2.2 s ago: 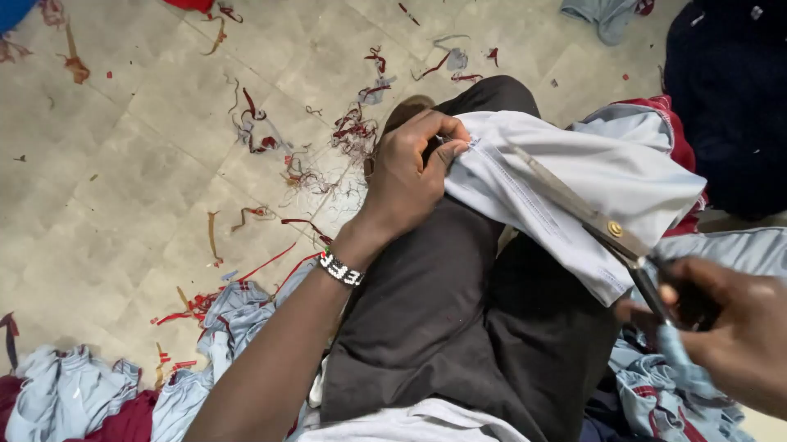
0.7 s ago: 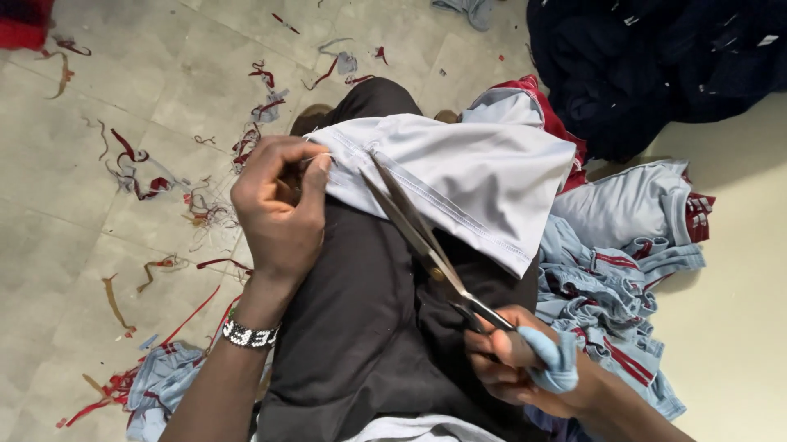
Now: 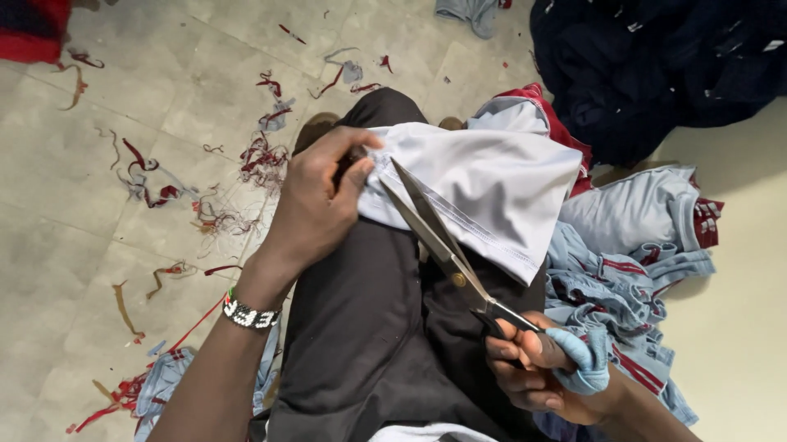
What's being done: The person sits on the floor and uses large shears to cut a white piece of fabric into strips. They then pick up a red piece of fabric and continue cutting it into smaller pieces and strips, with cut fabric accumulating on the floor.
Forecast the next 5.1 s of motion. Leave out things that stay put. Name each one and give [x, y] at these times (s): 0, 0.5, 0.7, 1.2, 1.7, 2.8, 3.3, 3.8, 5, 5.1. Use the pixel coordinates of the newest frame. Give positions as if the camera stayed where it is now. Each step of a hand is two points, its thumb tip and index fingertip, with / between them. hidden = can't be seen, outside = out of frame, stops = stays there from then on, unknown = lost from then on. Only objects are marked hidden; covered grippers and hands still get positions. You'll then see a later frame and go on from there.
large shears with cloth-wrapped handle: [460, 273] [458, 270] [448, 256] [409, 219] [417, 233] [753, 175] [677, 163] [694, 50] [592, 147] [559, 124]
white garment with red trim: [480, 190] [481, 190] [484, 195] [487, 195] [466, 188] [543, 179] [475, 168] [553, 185] [494, 188] [485, 186]
left hand: [366, 168]/[376, 148] [374, 166]/[377, 167] [373, 169]/[376, 168] [370, 171]/[372, 172] [250, 145]/[245, 140] [386, 137]/[393, 130] [323, 113]/[332, 84] [550, 126]/[544, 101] [379, 121]/[400, 111] [391, 142]/[415, 135]
right hand: [530, 341]/[517, 358] [524, 333]/[516, 354] [508, 318]/[502, 337] [448, 290]/[450, 303] [434, 320]/[462, 318] [700, 183]/[703, 178] [592, 240]/[617, 226] [570, 137]/[620, 141] [558, 241]/[601, 227] [517, 212]/[563, 180]

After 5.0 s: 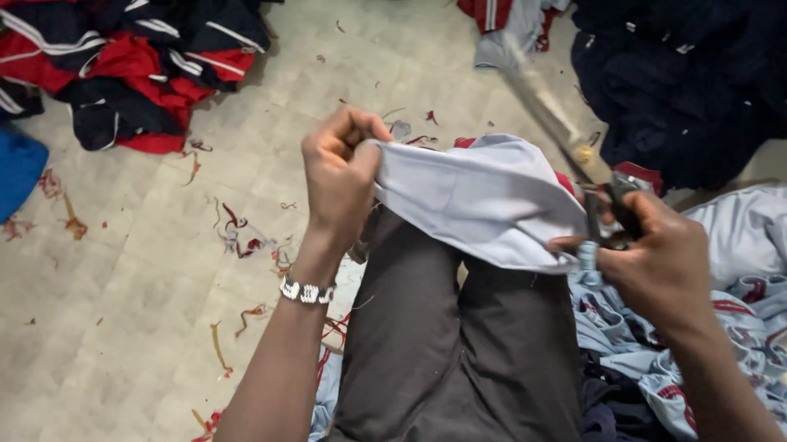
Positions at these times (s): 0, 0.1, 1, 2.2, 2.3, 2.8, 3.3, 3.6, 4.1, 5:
large shears with cloth-wrapped handle: [578, 155] [540, 138] [659, 157] [521, 270] [542, 291] [533, 301] [534, 305] [524, 297] [490, 274] [478, 267]
white garment with red trim: [480, 200] [470, 199] [511, 185] [351, 197] [352, 195] [366, 191] stops
left hand: [372, 155]/[386, 145] [383, 171]/[399, 162] [441, 66]/[440, 61] [380, 240]/[367, 195] [383, 240]/[359, 179] [387, 241]/[356, 173] [388, 242]/[359, 176] [393, 245]/[363, 177] [393, 257]/[361, 178] [399, 264]/[372, 189]
right hand: [561, 247]/[603, 229] [514, 222]/[554, 188] [653, 263]/[643, 239] [524, 350]/[556, 335] [546, 369]/[588, 354] [539, 379]/[575, 364] [544, 391]/[571, 363] [530, 379]/[560, 359] [496, 360]/[531, 330] [487, 348]/[532, 333]

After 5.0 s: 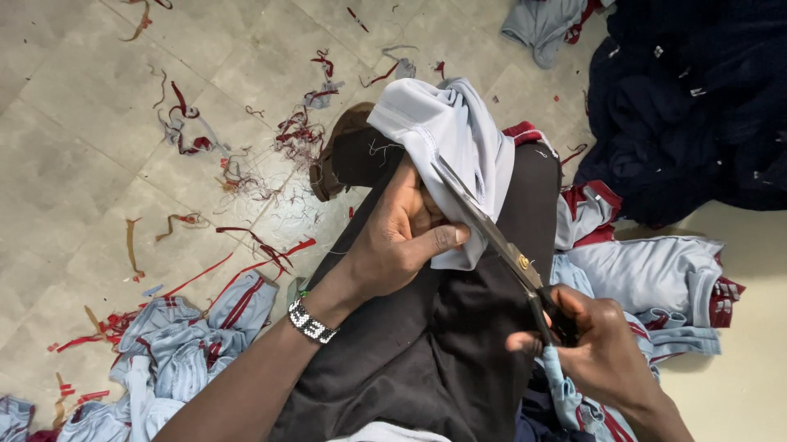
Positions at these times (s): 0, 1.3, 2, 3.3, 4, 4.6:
large shears with cloth-wrapped handle: [520, 263] [542, 158] outside [586, 263] [571, 300] [568, 289]
white garment with red trim: [455, 150] [513, 183] [641, 226] [534, 180] [538, 185] [542, 182]
left hand: [460, 239]/[453, 144] [511, 239]/[518, 195] [541, 113]/[547, 104] [546, 240]/[536, 198] [537, 261]/[543, 198] [533, 264]/[533, 218]
right hand: [508, 347]/[555, 344] [554, 240]/[566, 218] [779, 339]/[778, 340] [555, 346]/[576, 338] [546, 393]/[587, 378] [548, 372]/[582, 372]

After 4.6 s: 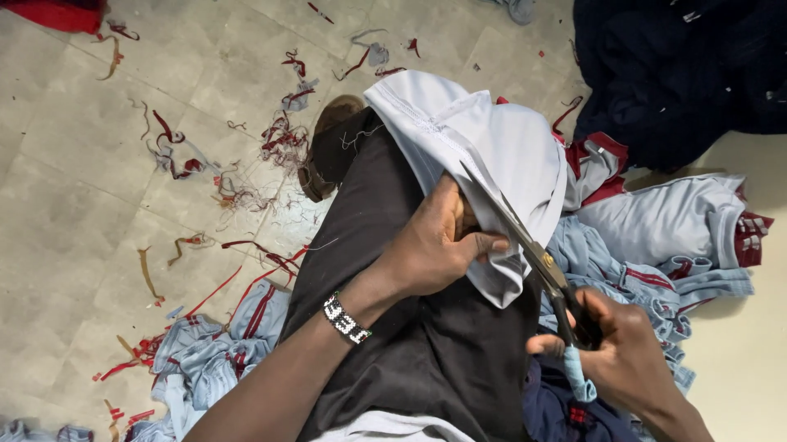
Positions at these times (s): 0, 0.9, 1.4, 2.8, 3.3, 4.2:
large shears with cloth-wrapped handle: [545, 262] [542, 259] [538, 256] [533, 248] [529, 241] [581, 57]
white garment with red trim: [492, 160] [490, 166] [491, 167] [492, 170] [493, 170] [493, 181]
left hand: [496, 244]/[490, 197] [479, 217]/[487, 171] [487, 226]/[476, 198] [475, 212]/[479, 141] [474, 214]/[480, 146] [484, 225]/[490, 151]
right hand: [532, 348]/[569, 343] [527, 347]/[572, 338] [529, 345]/[569, 344] [509, 339]/[554, 320] [509, 331]/[548, 320] [517, 174]/[544, 162]

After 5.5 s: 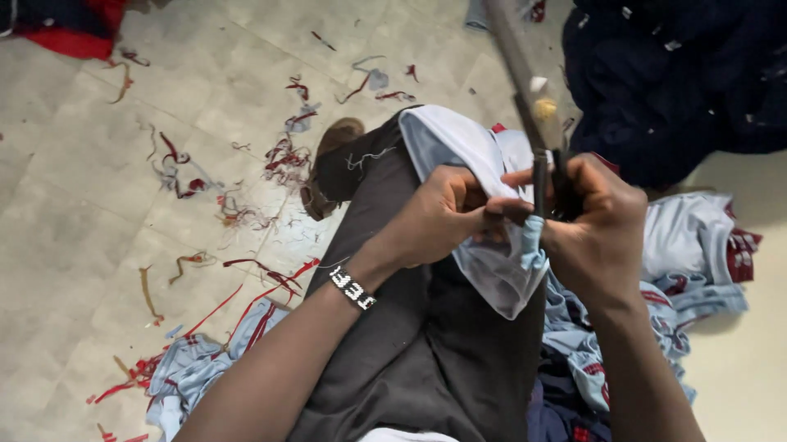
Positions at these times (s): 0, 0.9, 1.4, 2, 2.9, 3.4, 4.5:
large shears with cloth-wrapped handle: [539, 110] [602, 268] [589, 266] [603, 268] [577, 183] [632, 171] outside
white garment with red trim: [486, 184] [496, 195] [507, 200] [507, 200] [515, 195] [475, 10] [470, 104]
left hand: [501, 218]/[498, 216] [494, 204]/[502, 212] [490, 209]/[499, 215] [489, 208]/[495, 214] [538, 254]/[526, 266] outside [486, 209]/[436, 141]
right hand: [490, 208]/[522, 192] [586, 349]/[625, 347] [584, 348]/[626, 347] [645, 358]/[650, 337] [528, 263]/[562, 261] [575, 241]/[599, 255] [554, 54]/[576, 59]

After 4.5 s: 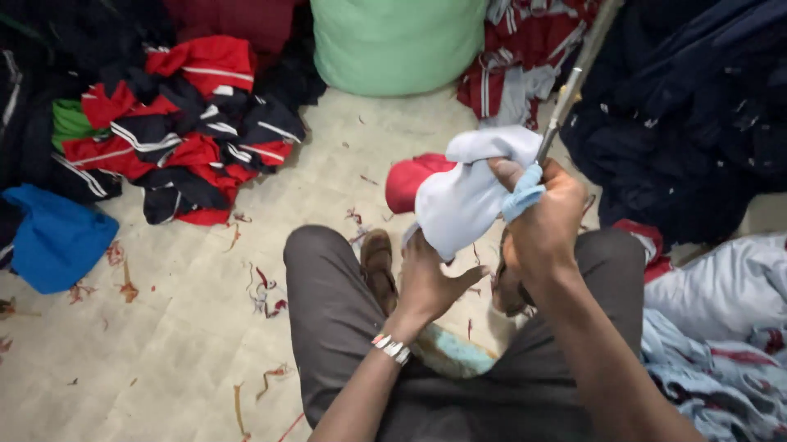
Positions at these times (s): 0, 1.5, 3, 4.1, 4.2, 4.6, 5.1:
large shears with cloth-wrapped handle: [569, 92] [536, 178] [459, 156] [435, 142] [435, 142] [489, 101] [479, 92]
white garment with red trim: [457, 196] [489, 266] [417, 119] [422, 102] [426, 103] [440, 124] [435, 148]
left hand: [494, 269]/[448, 227] [458, 238]/[466, 212] [398, 85]/[403, 91] [398, 92]/[399, 98] [402, 93]/[406, 99] [402, 96]/[401, 106] [386, 89]/[393, 118]
right hand: [493, 158]/[511, 157] [497, 241]/[513, 243] [474, 191]/[482, 205] [448, 177]/[456, 192] [443, 183]/[447, 190] [482, 156]/[506, 145] [464, 150]/[473, 138]

